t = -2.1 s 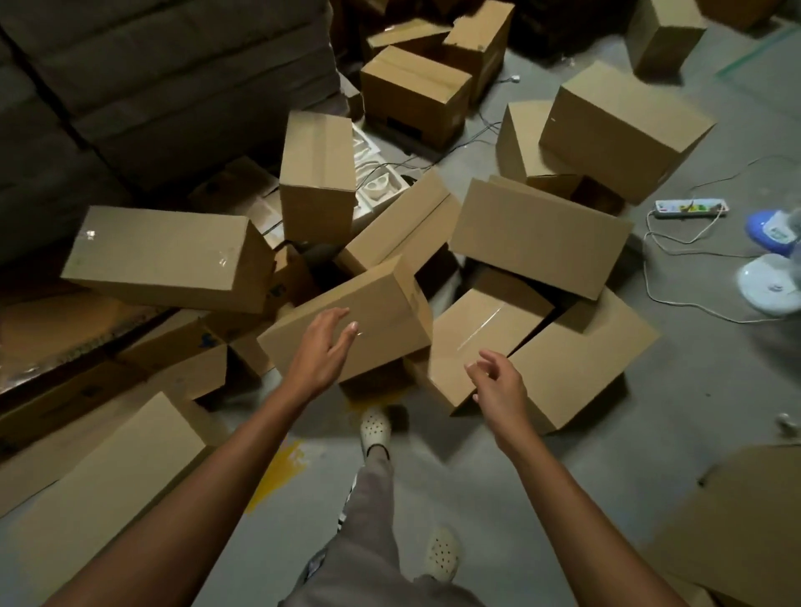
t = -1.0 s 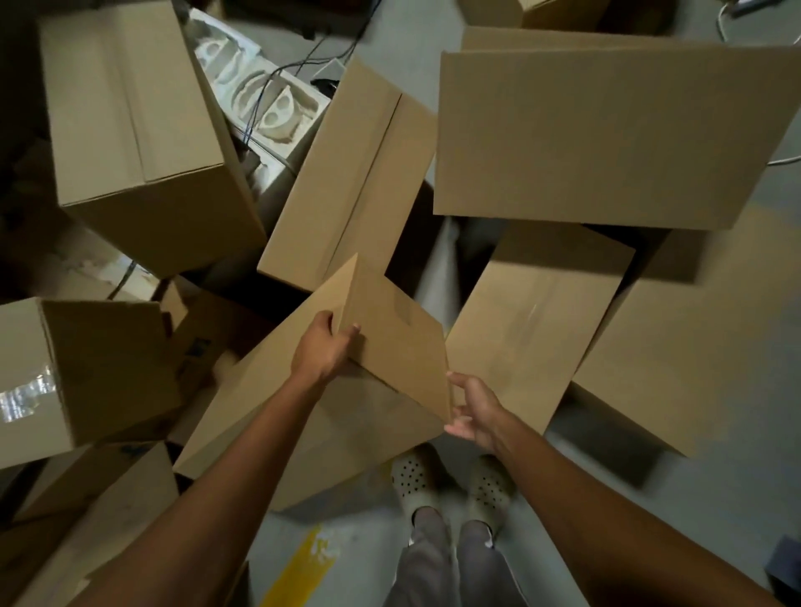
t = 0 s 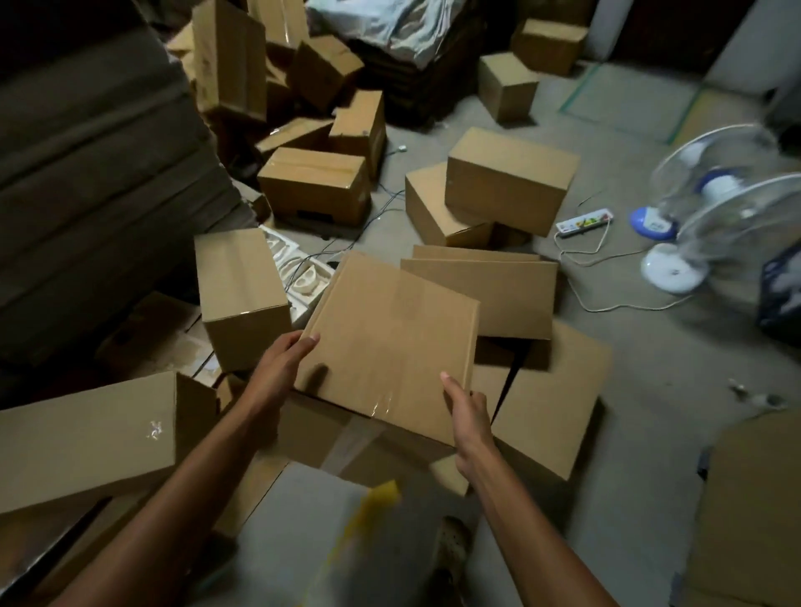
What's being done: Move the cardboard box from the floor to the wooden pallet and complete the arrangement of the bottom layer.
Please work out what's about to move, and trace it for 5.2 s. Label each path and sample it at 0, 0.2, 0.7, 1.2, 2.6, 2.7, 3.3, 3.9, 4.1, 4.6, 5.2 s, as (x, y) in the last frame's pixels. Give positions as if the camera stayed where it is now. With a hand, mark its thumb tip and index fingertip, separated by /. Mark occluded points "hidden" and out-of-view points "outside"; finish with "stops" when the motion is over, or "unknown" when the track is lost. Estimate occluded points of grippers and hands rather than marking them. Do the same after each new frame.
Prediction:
taped brown cardboard box: (382, 363) (404, 378) outside hidden hidden hidden hidden outside outside outside outside
left hand: (312, 329)/(314, 329) (281, 344)/(303, 354) outside unknown
right hand: (440, 373)/(451, 392) (470, 419)/(480, 419) outside unknown

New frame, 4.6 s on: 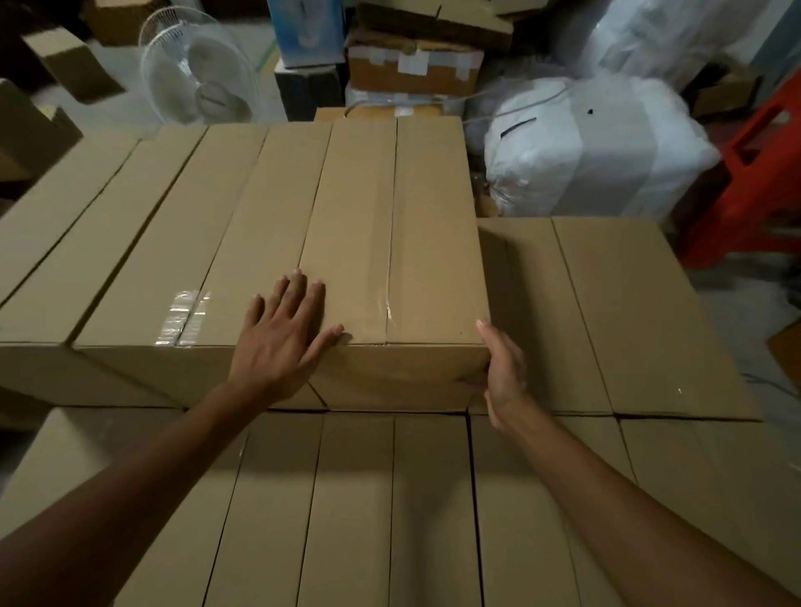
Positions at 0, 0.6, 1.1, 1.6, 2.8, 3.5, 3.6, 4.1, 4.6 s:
left hand: (336, 322)/(316, 276) (344, 356)/(312, 293) (343, 355)/(314, 297) (342, 352)/(314, 291) unknown
right hand: (478, 317)/(482, 327) (478, 333)/(467, 339) (446, 320)/(490, 295) (443, 321)/(487, 302) unknown

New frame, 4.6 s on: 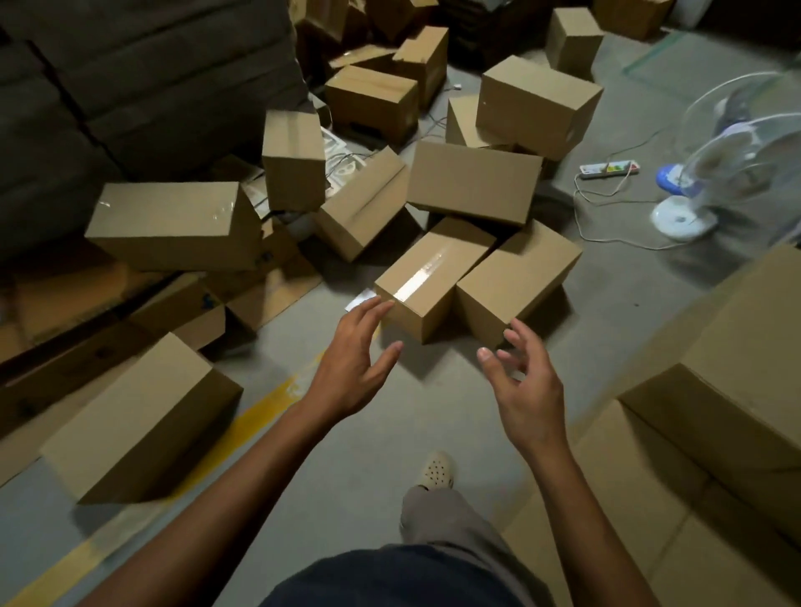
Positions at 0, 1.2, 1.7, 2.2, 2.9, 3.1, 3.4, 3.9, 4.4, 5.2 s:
taped brown cardboard box: (433, 275) (433, 275) (436, 268) (430, 255) (411, 217) (408, 220) (414, 243) (434, 378) outside hidden
left hand: (401, 340)/(392, 300) (394, 245)/(389, 243) (386, 260)/(390, 275) (390, 225)/(397, 237) (378, 128)/(392, 133) (372, 112)/(390, 135) (390, 110)/(406, 137) (463, 209)/(436, 237) (638, 602)/outside unknown
right hand: (485, 353)/(513, 319) (437, 267)/(447, 275) (436, 289)/(430, 304) (447, 255)/(454, 261) (455, 172)/(484, 170) (444, 157)/(479, 157) (438, 174)/(487, 181) (444, 392)/(526, 417) unknown

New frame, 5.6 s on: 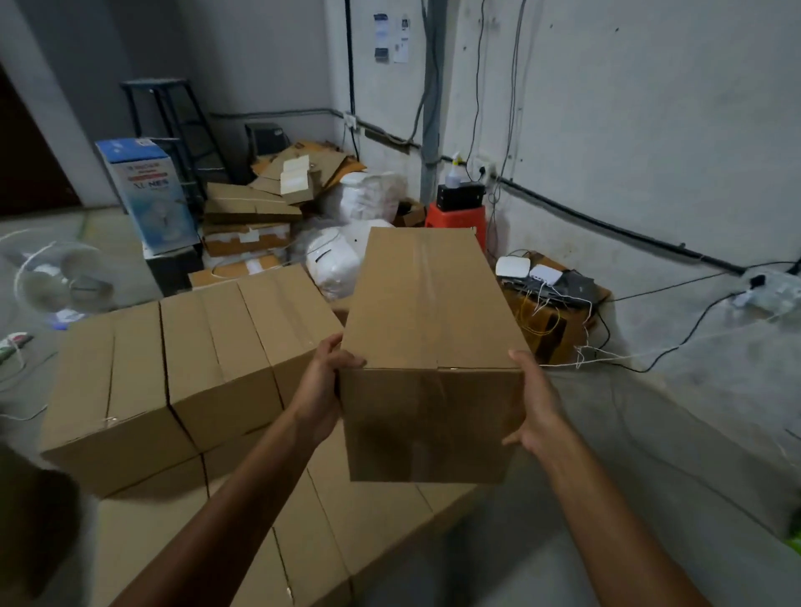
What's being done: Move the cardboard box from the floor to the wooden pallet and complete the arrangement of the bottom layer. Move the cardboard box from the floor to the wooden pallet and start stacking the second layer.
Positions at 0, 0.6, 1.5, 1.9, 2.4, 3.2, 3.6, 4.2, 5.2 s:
taped brown cardboard box: (428, 350) (423, 328) (360, 312) (348, 318) (347, 319) (349, 318) (349, 319) (352, 325) (352, 325)
left hand: (364, 363)/(359, 334) (401, 274)/(398, 286) (377, 304)/(349, 303) (367, 321)/(343, 316) (363, 321)/(342, 320) (362, 322)/(346, 323) (362, 322)/(346, 322) (359, 295)/(344, 302) (430, 252)/(404, 242)
right hand: (506, 351)/(511, 365) (498, 279)/(500, 295) (418, 298)/(418, 304) (406, 309)/(408, 314) (405, 309)/(405, 313) (390, 310)/(393, 297) (391, 311)/(389, 300) (397, 295)/(398, 282) (480, 231)/(475, 211)

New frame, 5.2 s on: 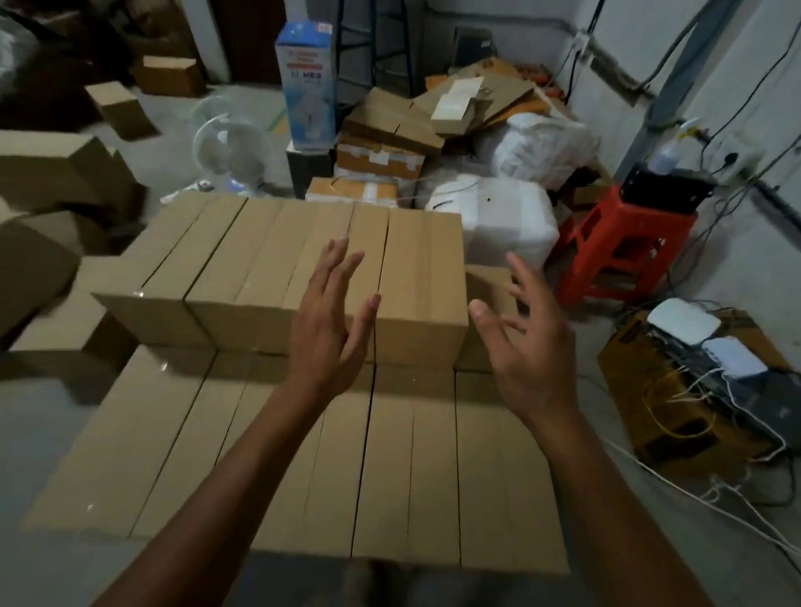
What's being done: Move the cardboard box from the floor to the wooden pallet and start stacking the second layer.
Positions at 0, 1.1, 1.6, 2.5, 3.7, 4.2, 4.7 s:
left hand: (374, 293)/(361, 255) outside outside outside outside outside outside
right hand: (479, 299)/(511, 250) outside outside outside outside outside outside

